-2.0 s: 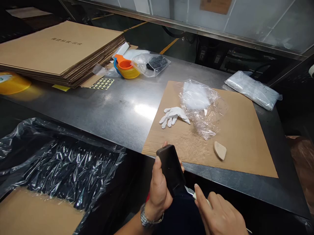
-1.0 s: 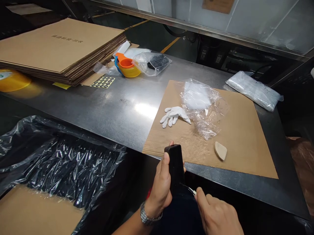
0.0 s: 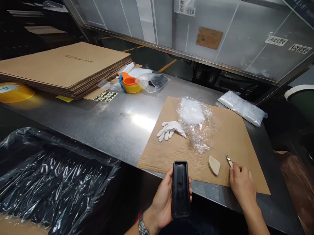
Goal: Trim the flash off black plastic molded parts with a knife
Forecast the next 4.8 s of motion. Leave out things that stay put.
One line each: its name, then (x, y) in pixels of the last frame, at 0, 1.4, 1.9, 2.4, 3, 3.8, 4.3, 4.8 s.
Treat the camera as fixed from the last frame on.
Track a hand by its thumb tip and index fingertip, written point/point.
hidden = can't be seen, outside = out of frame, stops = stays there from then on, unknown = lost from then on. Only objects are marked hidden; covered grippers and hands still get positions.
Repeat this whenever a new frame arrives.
black plastic molded part: (181, 189) (183, 207) (187, 213) (180, 200) (182, 210) (182, 203) (189, 160) (188, 157)
cream-handled trimming knife: (232, 166) (237, 176) stops
left hand: (177, 168)/(190, 180) (185, 178)/(199, 198) (185, 182)/(200, 214) (176, 172)/(188, 184) (182, 181)/(194, 198) (179, 173)/(196, 198) (191, 147)/(192, 146) (185, 148)/(184, 139)
right hand: (231, 168)/(231, 164) (183, 197)/(188, 199) (193, 180)/(187, 183) (186, 211)/(186, 185) (198, 176)/(199, 191) (200, 169)/(197, 176) (206, 132)/(203, 132) (193, 128)/(193, 126)

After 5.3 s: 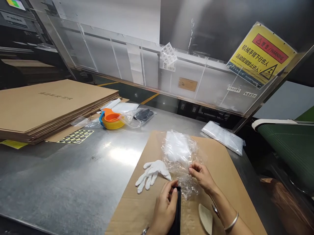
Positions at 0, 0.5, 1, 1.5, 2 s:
black plastic molded part: (177, 210) (177, 210) (177, 210) (175, 215) outside
small clear plastic bag: (186, 182) (181, 189) (170, 202) (164, 199) (172, 207)
left hand: (178, 187)/(179, 181) (174, 189)/(173, 200) (160, 206)/(168, 197) (147, 207)/(152, 202) (162, 220)/(169, 217)
right hand: (187, 168)/(188, 173) (185, 190)/(190, 198) (173, 207)/(169, 213) (179, 226)/(179, 230) outside

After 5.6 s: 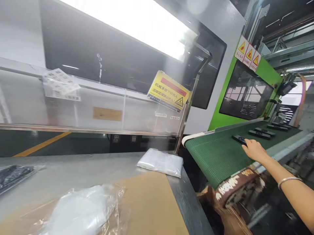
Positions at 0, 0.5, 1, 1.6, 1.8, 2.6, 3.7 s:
black plastic molded part: (241, 140) (204, 200) hidden hidden hidden hidden hidden

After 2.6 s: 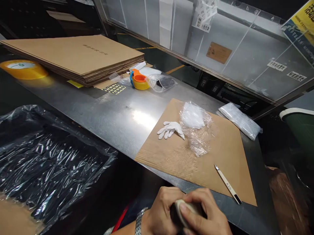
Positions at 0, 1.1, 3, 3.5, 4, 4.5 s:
black plastic molded part: (178, 214) (181, 205) (173, 185) (175, 193) (177, 195) (181, 210)
beige wedge-shaped buffing pad: (183, 211) (191, 194) (182, 207) (204, 167) (207, 166) (207, 166)
left hand: (189, 218)/(184, 221) (185, 177)/(196, 184) (169, 162)/(178, 164) (183, 179)/(180, 175) (175, 169)/(189, 183) (182, 181)/(195, 211)
right hand: (186, 215)/(183, 206) (194, 204)/(191, 190) (189, 210)/(182, 207) (202, 169)/(204, 160) (193, 193)/(190, 183) (196, 191)/(193, 185)

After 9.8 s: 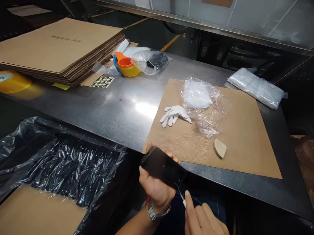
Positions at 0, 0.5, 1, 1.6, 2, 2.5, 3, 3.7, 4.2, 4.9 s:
black plastic molded part: (163, 167) (164, 169) (170, 168) (176, 167) (176, 168) (177, 169) (180, 170) (182, 169) (188, 172) (196, 182)
cream-handled trimming knife: hidden hidden (199, 193) (201, 197) (200, 199) (207, 201) (203, 198) (202, 200) (245, 157) (250, 164)

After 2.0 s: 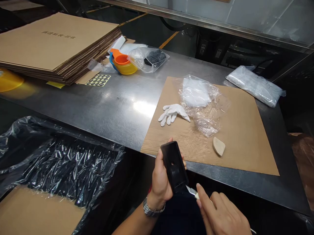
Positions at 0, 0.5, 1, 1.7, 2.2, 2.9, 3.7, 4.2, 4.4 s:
black plastic molded part: (175, 166) (176, 167) (178, 168) (180, 168) (187, 171) (195, 180) (196, 192) (193, 185) (195, 187)
cream-handled trimming knife: (199, 197) (205, 199) (201, 196) (200, 198) (243, 154) (249, 161) stops
left hand: (163, 148)/(172, 139) (164, 149)/(172, 140) (170, 147)/(177, 141) (172, 146)/(179, 139) (182, 148)/(195, 160) (193, 158)/(204, 166) (191, 163)/(207, 187) (188, 157)/(202, 161) (191, 160)/(201, 160)
right hand: (202, 201)/(198, 185) (203, 199)/(200, 184) (205, 198)/(203, 200) (198, 194)/(200, 210) (239, 156)/(236, 156) (188, 205)/(186, 200) (202, 161)/(200, 163) (200, 195)/(201, 174) (201, 191)/(202, 171)

